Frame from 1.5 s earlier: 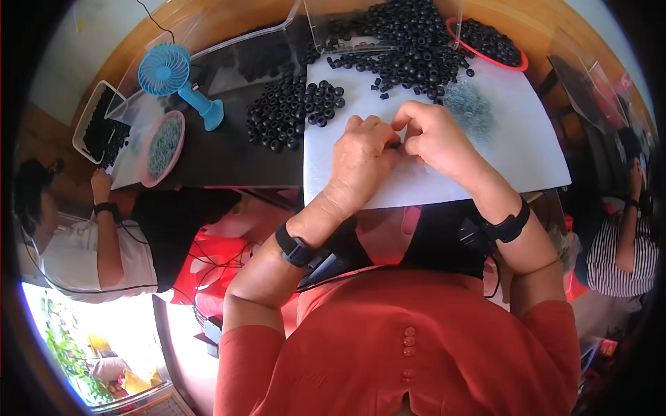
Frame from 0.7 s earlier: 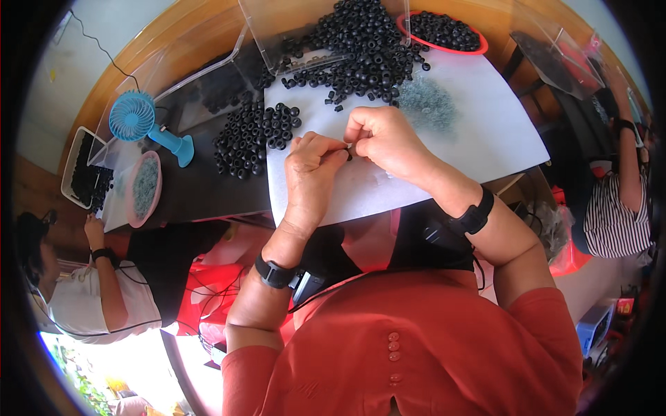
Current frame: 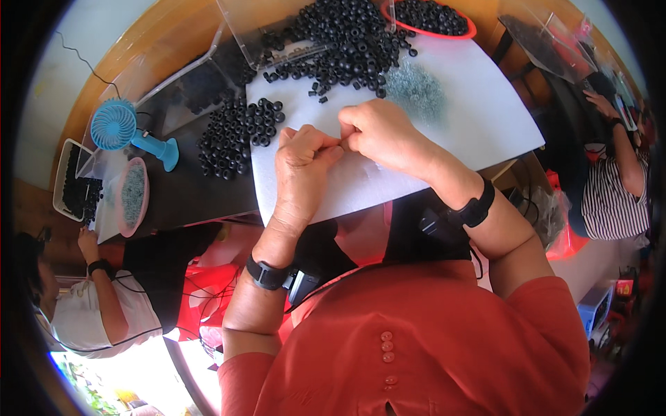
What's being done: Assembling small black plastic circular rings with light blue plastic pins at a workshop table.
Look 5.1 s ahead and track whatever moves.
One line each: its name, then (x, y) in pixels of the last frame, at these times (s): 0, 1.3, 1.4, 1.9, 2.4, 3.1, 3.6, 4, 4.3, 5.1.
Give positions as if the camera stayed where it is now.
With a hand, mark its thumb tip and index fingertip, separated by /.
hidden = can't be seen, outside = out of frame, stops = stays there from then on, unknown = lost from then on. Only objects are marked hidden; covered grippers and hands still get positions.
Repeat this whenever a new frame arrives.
black plastic ring: (341, 144) (335, 155) (304, 125) hidden hidden hidden hidden hidden hidden hidden
bunch of black plastic rings: (295, 71) (295, 71) (295, 71) (295, 71) (295, 71) (317, 68) (324, 74) (327, 78) (337, 96) (324, 120)
left hand: (335, 154)/(336, 148) (334, 158)/(329, 152) (298, 127)/(293, 122) (284, 83)/(270, 63) (303, 72)/(281, 67) (330, 68)/(310, 61) (334, 63)/(322, 56) (339, 62)/(325, 58) (344, 80)/(336, 78) (335, 85)/(315, 64)
right hand: (353, 141)/(350, 141) (365, 154)/(372, 150) (377, 156)/(385, 153) (376, 168)/(383, 162) (373, 178)/(382, 169) stops

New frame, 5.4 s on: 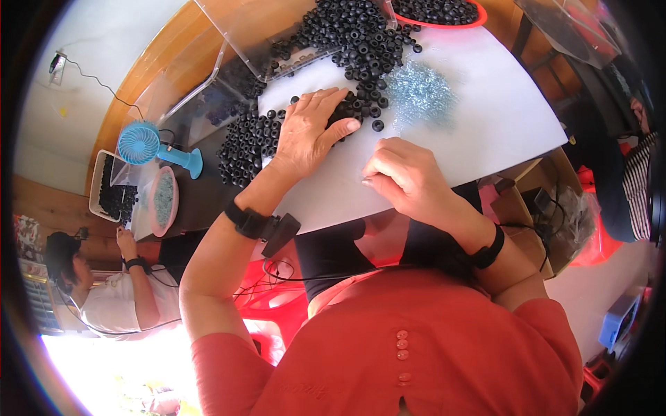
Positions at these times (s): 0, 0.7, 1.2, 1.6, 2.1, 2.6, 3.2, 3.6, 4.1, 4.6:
black plastic ring: hidden (377, 124) (377, 124) (381, 122) (381, 137) (370, 150) (359, 157) (350, 165) (351, 167) (337, 162)
bunch of black plastic rings: (338, 114) (309, 132) stops
left hand: (358, 125)/(342, 92) (365, 187)/(364, 165) (370, 168)/(371, 150) (370, 139)/(373, 127) (369, 147)/(375, 132) (369, 159)/(365, 148) (357, 164)/(362, 152) (353, 166)/(357, 161) (351, 171)/(355, 162) (348, 177)/(352, 168)
right hand: (370, 177)/(378, 174) (408, 137)/(406, 133) (396, 145)/(396, 139) (392, 153)/(390, 148) (396, 160)/(395, 156) (380, 146)/(376, 144) (359, 148)/(360, 139) (350, 161)/(352, 155) (347, 156)/(352, 150) (353, 186)/(350, 179)

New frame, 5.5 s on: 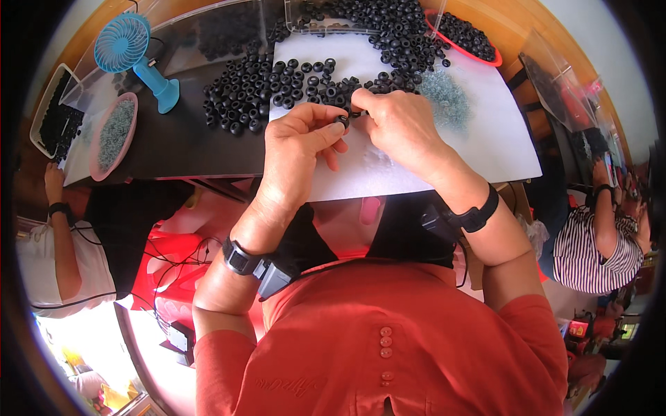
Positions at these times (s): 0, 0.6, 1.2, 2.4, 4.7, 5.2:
small black plastic insert: (355, 114) (350, 123) hidden (353, 130) (368, 144) (360, 119)
right hand: (369, 118)/(363, 114) (367, 123)/(364, 120) (365, 133)/(363, 129) (365, 132)/(363, 128) (378, 148)/(378, 146) (363, 124)/(368, 117)

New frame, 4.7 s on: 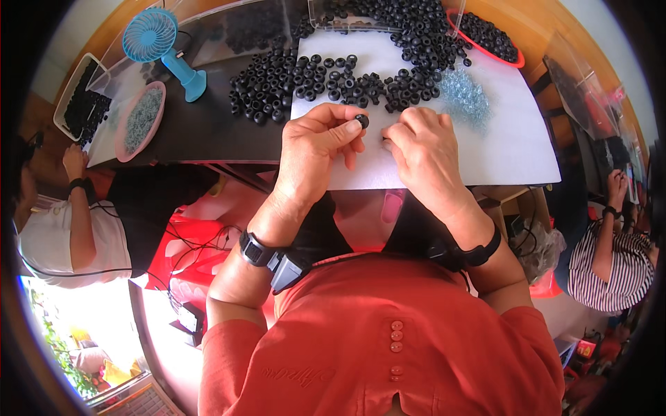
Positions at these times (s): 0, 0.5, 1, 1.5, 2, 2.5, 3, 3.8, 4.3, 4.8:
black plastic ring: (361, 122) (365, 124) (362, 123) (364, 124) (362, 127) (366, 131) (365, 133) (381, 140) (387, 141) (392, 145)
small black plastic insert: (385, 138) (376, 112) (368, 115) (370, 116) hidden hidden hidden hidden (387, 135) hidden
left hand: (357, 123)/(362, 118) (359, 127)/(365, 119) (358, 126)/(365, 116) (361, 128)/(365, 119) (359, 130)/(364, 123) (362, 134)/(364, 126) (361, 133)/(364, 128) (373, 131)/(376, 131) (378, 134)/(385, 148) (385, 137)/(390, 152)
right hand: (395, 142)/(394, 140) (379, 117)/(384, 111) (373, 116)/(376, 111) (374, 116)/(377, 113) (371, 123)/(378, 124) (378, 135)/(384, 132) (371, 140)/(378, 135) (371, 147)/(387, 143) (381, 151)/(399, 142) (381, 147)/(404, 141)

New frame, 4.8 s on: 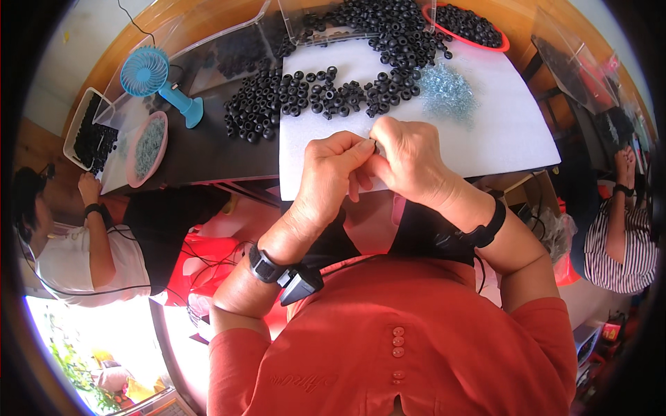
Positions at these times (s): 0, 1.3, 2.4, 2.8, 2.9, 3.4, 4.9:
black plastic ring: (376, 148) (380, 152) (387, 140) (393, 150) (391, 148) (393, 150) (374, 145)
left hand: (368, 140)/(376, 155) (369, 157)/(371, 155) (371, 148)/(373, 140) (369, 160)/(374, 151) (370, 163)/(375, 154) (375, 171)/(379, 164) (371, 152)/(370, 136)
right hand: (366, 151)/(385, 142) (383, 159)/(384, 151) (385, 148)/(393, 137) (394, 158)/(401, 150) (395, 158)/(401, 151) (405, 157)/(407, 148) (384, 155)/(383, 138)

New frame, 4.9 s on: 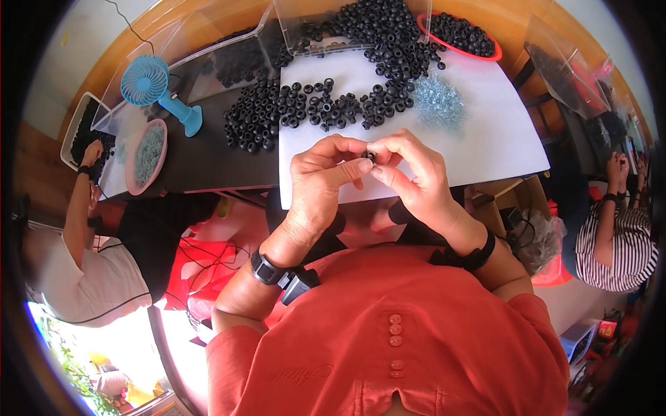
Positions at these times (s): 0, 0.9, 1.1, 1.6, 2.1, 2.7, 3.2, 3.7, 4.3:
black plastic ring: (369, 157) (368, 158) (365, 158) (356, 158) (353, 152) stops
left hand: (366, 164)/(365, 148) (364, 164)/(365, 149) (362, 164)/(365, 153) (353, 156)/(356, 147) (346, 151)/(353, 143) (349, 155)/(352, 145) (349, 157)/(355, 148) (345, 151)/(349, 141) (347, 154)/(352, 145)
right hand: (378, 167)/(378, 152) (374, 155)/(374, 149) (378, 156)/(376, 148) (380, 164)/(380, 153) (373, 157)/(370, 147) (372, 152)/(373, 144) (368, 162)/(366, 150) (393, 158)/(392, 157) (391, 167)/(392, 162)

